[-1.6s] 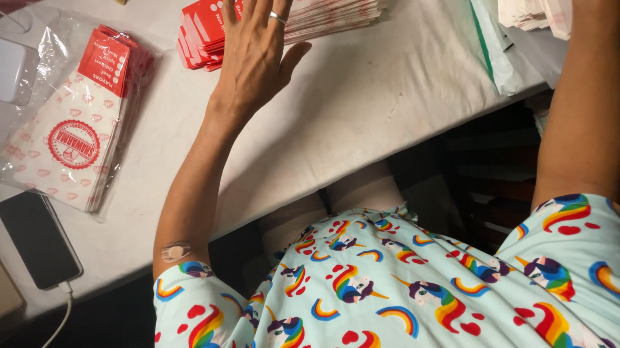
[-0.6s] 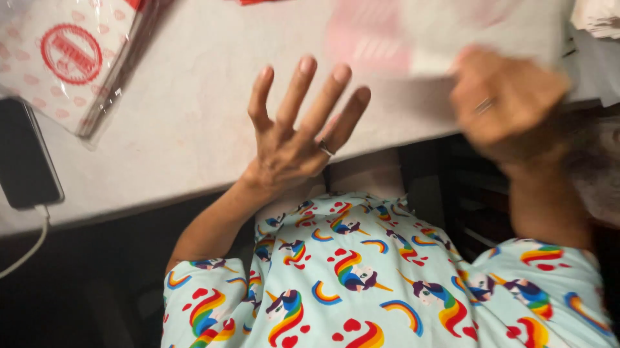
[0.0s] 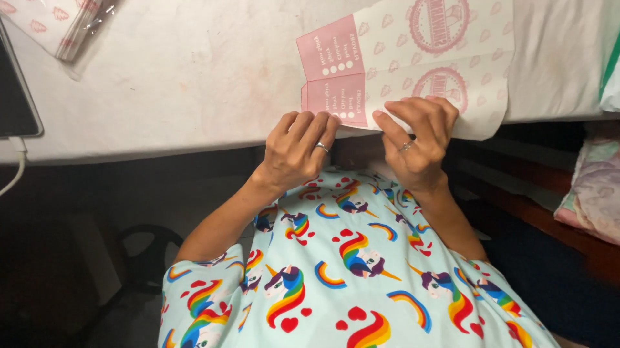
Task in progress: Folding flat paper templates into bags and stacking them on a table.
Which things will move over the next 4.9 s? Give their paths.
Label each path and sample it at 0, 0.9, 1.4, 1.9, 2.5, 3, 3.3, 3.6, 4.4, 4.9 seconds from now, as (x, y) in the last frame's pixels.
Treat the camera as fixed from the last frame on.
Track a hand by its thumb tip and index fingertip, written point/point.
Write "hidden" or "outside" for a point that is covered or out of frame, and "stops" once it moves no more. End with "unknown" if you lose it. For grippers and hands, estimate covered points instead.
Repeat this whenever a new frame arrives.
red and white shawarma paper bag template: (417, 63) (409, 45) (409, 46) (410, 44) (409, 44) (410, 45) (411, 47) (409, 46) (412, 49) (413, 52)
left hand: (327, 128)/(336, 118) (326, 119)/(329, 117) (319, 117)/(321, 120) (323, 111)/(314, 117) (324, 109)/(314, 119) (323, 109)/(314, 120) (329, 119)/(338, 112) (345, 136)/(356, 118) (350, 138)/(384, 116) (345, 131)/(389, 115)
right hand: (391, 112)/(378, 115) (377, 118)/(366, 117) (378, 115)/(372, 118) (369, 107)/(376, 109) (370, 104)/(377, 106) (371, 105)/(377, 105) (370, 105)/(376, 104) (378, 107)/(387, 107) (397, 104)/(409, 106) (405, 105)/(425, 109)

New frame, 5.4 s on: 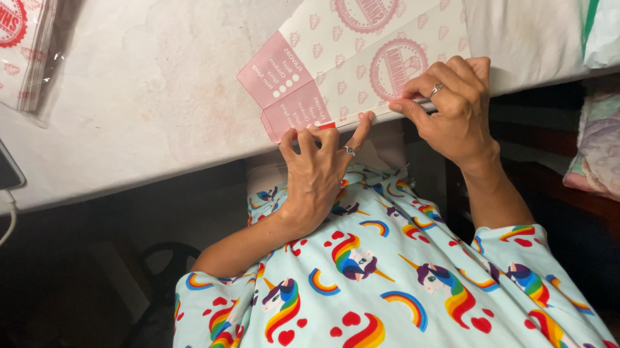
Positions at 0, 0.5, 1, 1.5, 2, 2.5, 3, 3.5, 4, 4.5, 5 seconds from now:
red and white shawarma paper bag template: (364, 51) (365, 51) (368, 51) (366, 46) (363, 47) (361, 47) (364, 50) (362, 50) (364, 50) (367, 49) (389, 63)
left hand: (318, 137)/(371, 113) (315, 138)/(370, 114) (313, 138)/(369, 114) (316, 146)/(341, 124) (309, 148)/(325, 128) (299, 165)/(301, 143) (312, 152)/(329, 125) (283, 163)/(304, 134) (291, 61)/(272, 31) (314, 38)/(293, 25) (341, 79)/(349, 73)
right hand: (381, 99)/(412, 98) (407, 84)/(432, 89) (502, 63)/(505, 65) (429, 117)/(446, 87) (350, 136)/(346, 118) (350, 133)/(344, 118) (464, 105)/(466, 85) (394, 118)/(372, 113) (395, 118)/(375, 113) (396, 120)/(374, 115) (393, 135)/(374, 115)

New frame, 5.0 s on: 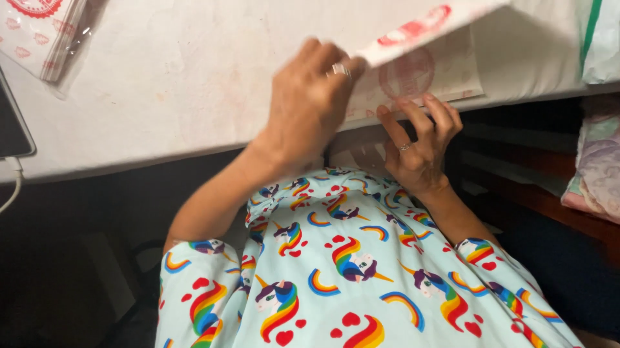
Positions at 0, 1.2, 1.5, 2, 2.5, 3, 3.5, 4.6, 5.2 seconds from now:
red and white shawarma paper bag template: (397, 58) (388, 80) (389, 78) (390, 80) (386, 80) (386, 81) (386, 78) (382, 80) (377, 82)
left hand: (352, 69)/(359, 63) (342, 112)/(353, 112) (349, 114)/(353, 117) (345, 115)/(354, 115) (295, 126)/(307, 123) (296, 125)/(312, 121) (312, 119)/(313, 128) (330, 125)/(335, 114) (325, 120)/(332, 113)
right hand: (396, 131)/(380, 109) (418, 97)/(417, 102) (421, 93)/(419, 100) (420, 95)/(420, 100) (419, 93)/(420, 100) (421, 95)/(421, 98) (422, 93)/(422, 98) (385, 120)/(390, 109) (373, 106)/(377, 106)

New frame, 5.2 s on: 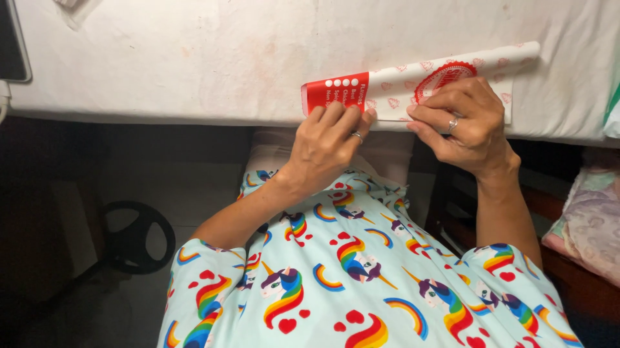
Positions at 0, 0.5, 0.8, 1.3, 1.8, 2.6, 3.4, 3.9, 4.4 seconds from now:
red and white shawarma paper bag template: (422, 90) (418, 91) (419, 88) (416, 87) (418, 88) (416, 94) (426, 52) (421, 48) (410, 50)
left hand: (360, 117)/(370, 111) (355, 117)/(367, 122) (355, 117)/(366, 124) (344, 114)/(357, 114) (409, 84)/(413, 81) (377, 117)/(364, 91) (387, 82)/(386, 81) (380, 77)/(406, 47) (385, 79)/(405, 42)
right hand: (409, 113)/(414, 114) (398, 117)/(408, 83) (397, 114)/(427, 59) (417, 113)/(435, 56) (417, 109)/(429, 63) (424, 131)/(449, 78) (388, 125)/(393, 79) (515, 47)/(518, 26) (473, 74)/(465, 30)

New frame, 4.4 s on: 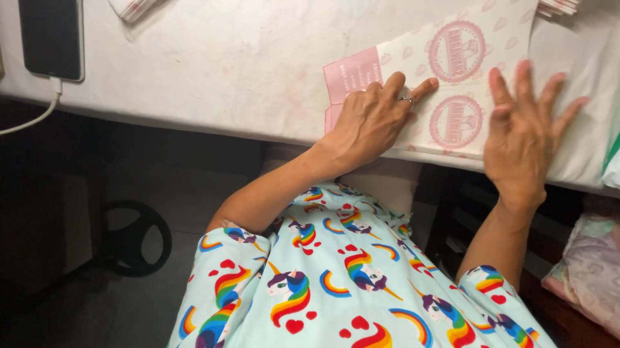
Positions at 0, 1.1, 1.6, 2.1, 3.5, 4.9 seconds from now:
red and white shawarma paper bag template: (436, 85) (429, 93) (412, 66) (409, 68) (416, 63) (413, 99)
left hand: (410, 108)/(433, 77) (345, 77)/(344, 55) (333, 47)/(333, 14) (387, 74)/(386, 78) (394, 65)/(387, 18) (394, 126)/(397, 125)
right hand: (496, 111)/(488, 72) (496, 71)/(530, 61) (487, 40)/(504, 48) (453, 72)/(496, 42) (401, 136)/(403, 126) (419, 130)/(418, 131)

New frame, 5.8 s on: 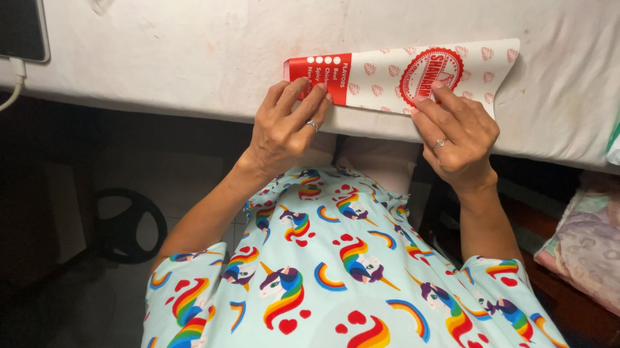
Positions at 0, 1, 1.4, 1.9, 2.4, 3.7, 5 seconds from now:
left hand: (324, 101)/(330, 98) (330, 97)/(336, 97) (336, 91)/(315, 117) (342, 109)/(368, 98) (347, 101)/(364, 98) (322, 76)/(298, 51) (332, 82)/(326, 93)
right hand: (414, 114)/(414, 115) (419, 111)/(423, 114) (430, 111)/(433, 115) (405, 140)/(405, 109) (384, 98)/(403, 65) (388, 106)/(416, 54) (420, 138)/(438, 100)

